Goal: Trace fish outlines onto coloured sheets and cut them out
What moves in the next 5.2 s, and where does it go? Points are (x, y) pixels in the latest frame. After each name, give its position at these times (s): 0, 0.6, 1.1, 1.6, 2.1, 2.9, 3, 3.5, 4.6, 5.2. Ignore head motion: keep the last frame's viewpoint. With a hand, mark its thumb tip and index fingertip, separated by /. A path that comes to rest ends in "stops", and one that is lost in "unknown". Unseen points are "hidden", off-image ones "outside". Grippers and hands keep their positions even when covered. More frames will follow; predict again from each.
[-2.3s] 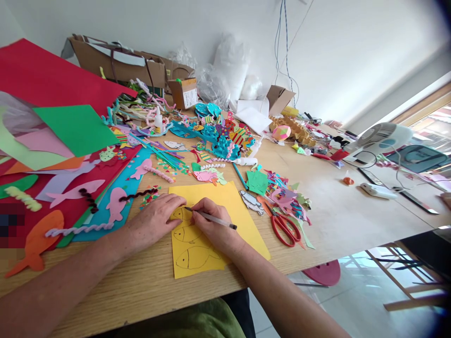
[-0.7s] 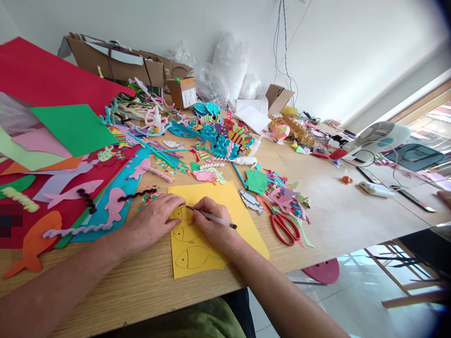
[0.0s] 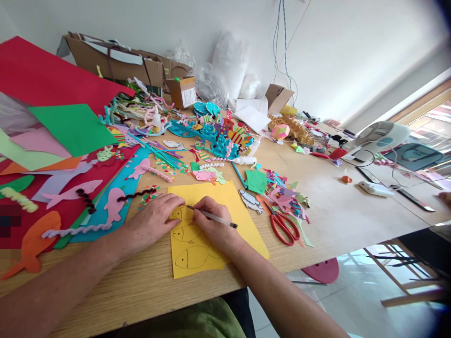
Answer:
clear pen with black tip: (211, 216) (212, 216) (213, 216) (213, 216) (213, 216) (214, 216) (214, 216) (220, 212) (267, 284) (269, 236)
left hand: (176, 215)/(185, 206) (176, 215)/(185, 206) (176, 215)/(186, 206) (175, 216)/(186, 206) (175, 215)/(185, 206) (176, 215)/(185, 206) (176, 215)/(186, 206) (177, 216)/(185, 206) (175, 201)/(180, 197) (178, 196)/(181, 196)
right hand: (196, 212)/(195, 212) (197, 211)/(196, 212) (197, 212)/(196, 213) (197, 212)/(196, 213) (198, 212)/(197, 213) (199, 211)/(198, 212) (199, 211)/(198, 212) (203, 208)/(202, 209) (242, 254)/(234, 252) (271, 240)/(263, 222)

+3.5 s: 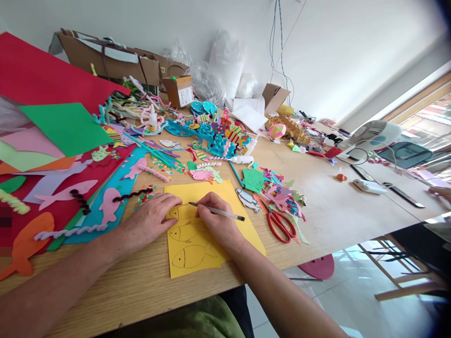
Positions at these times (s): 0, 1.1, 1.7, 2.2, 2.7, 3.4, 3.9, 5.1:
clear pen with black tip: (217, 211) (264, 282) (266, 234) (261, 218) (261, 221) (256, 220) hidden (281, 214)
left hand: (174, 215)/(182, 206) (172, 201)/(177, 197) (174, 195)/(177, 196) (175, 189)/(182, 191) (174, 196)/(183, 189) (175, 197)/(181, 191) (182, 191)/(194, 191) unknown
right hand: (200, 207)/(199, 208) (239, 252)/(231, 250) (268, 238)/(260, 220) (262, 226)/(255, 215) (260, 226)/(254, 215) (262, 227)/(251, 215) (253, 227)/(246, 213) (213, 188)/(208, 197)

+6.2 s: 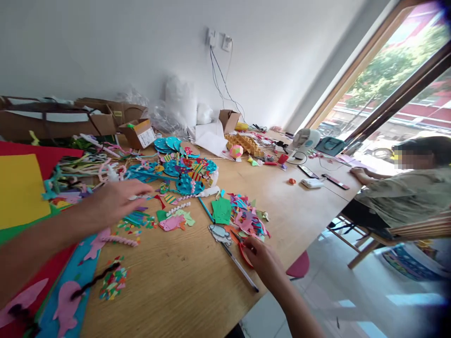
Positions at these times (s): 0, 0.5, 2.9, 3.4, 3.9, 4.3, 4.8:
red-handled scissors: (244, 248) (244, 248) (237, 188) (223, 190) (209, 214) (210, 222) (200, 257)
small green sheet with fish outline: (221, 211) (221, 211) (225, 208) (196, 209) (166, 210) (155, 211) (157, 212)
left hand: (149, 195)/(152, 192) (205, 235)/(214, 228) (219, 223)/(218, 215) (205, 216)/(203, 208) (183, 214)/(184, 213) (181, 218)/(178, 223) (185, 212)/(179, 211)
right hand: (246, 245)/(243, 248) (246, 273)/(243, 273) (235, 197)/(235, 194) (214, 194)/(219, 192) (190, 221)/(202, 215) (195, 221)/(199, 224) (187, 249)/(193, 262)

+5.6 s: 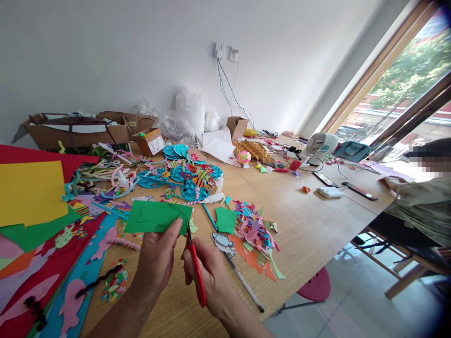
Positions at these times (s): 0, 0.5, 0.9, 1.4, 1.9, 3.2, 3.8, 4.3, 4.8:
red-handled scissors: (195, 263) (199, 264) (200, 265) (202, 266) (204, 268) (207, 270) stops
small green sheet with fish outline: (159, 218) (162, 220) (165, 221) (166, 222) (170, 224) (175, 227) (175, 228) stops
left hand: (182, 217)/(180, 214) (185, 221)/(184, 221) (187, 223)/(183, 222) (188, 225)/(184, 233) (191, 230)/(187, 245) (193, 234)/(187, 241) (193, 233)/(189, 238) (193, 235)/(192, 237) (192, 234)/(192, 234)
right hand: (181, 250)/(189, 269) (185, 250)/(189, 272) (189, 251)/(192, 274) (189, 255)/(195, 276) (191, 256)/(196, 276) (196, 262)/(204, 280) stops

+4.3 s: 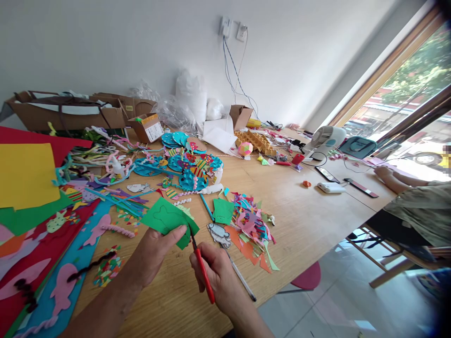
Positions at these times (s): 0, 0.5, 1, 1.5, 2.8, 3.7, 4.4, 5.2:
small green sheet with fish outline: (170, 220) (170, 220) (170, 222) (171, 223) (176, 226) (178, 229) stops
left hand: (187, 227)/(186, 228) (186, 225)/(186, 225) (188, 227)/(189, 227) (187, 225)/(188, 224) (191, 226)/(181, 236) (191, 226)/(181, 238) (191, 226)/(184, 242) (193, 229)/(184, 244)

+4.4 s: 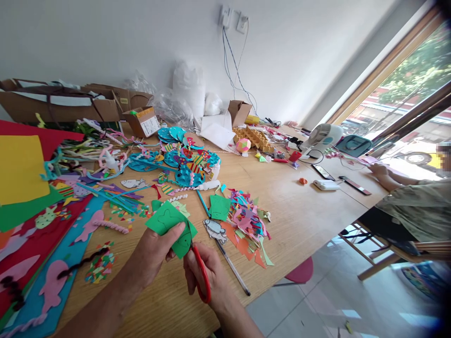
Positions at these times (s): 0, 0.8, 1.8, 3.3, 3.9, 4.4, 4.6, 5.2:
small green sheet with fish outline: (172, 225) (172, 227) (175, 228) (173, 230) (173, 234) stops
left hand: (186, 222)/(178, 238) (188, 225)/(178, 241) (190, 225)/(183, 237) (187, 228)/(179, 237) (187, 231)/(180, 242) (188, 233)/(182, 242) stops
right hand: (187, 249)/(187, 270) (189, 250)/(187, 271) (191, 252)/(178, 272) (188, 256)/(189, 276) (190, 257)/(187, 278) (190, 257)/(190, 280) (189, 258)/(190, 280) (184, 261)/(192, 279)

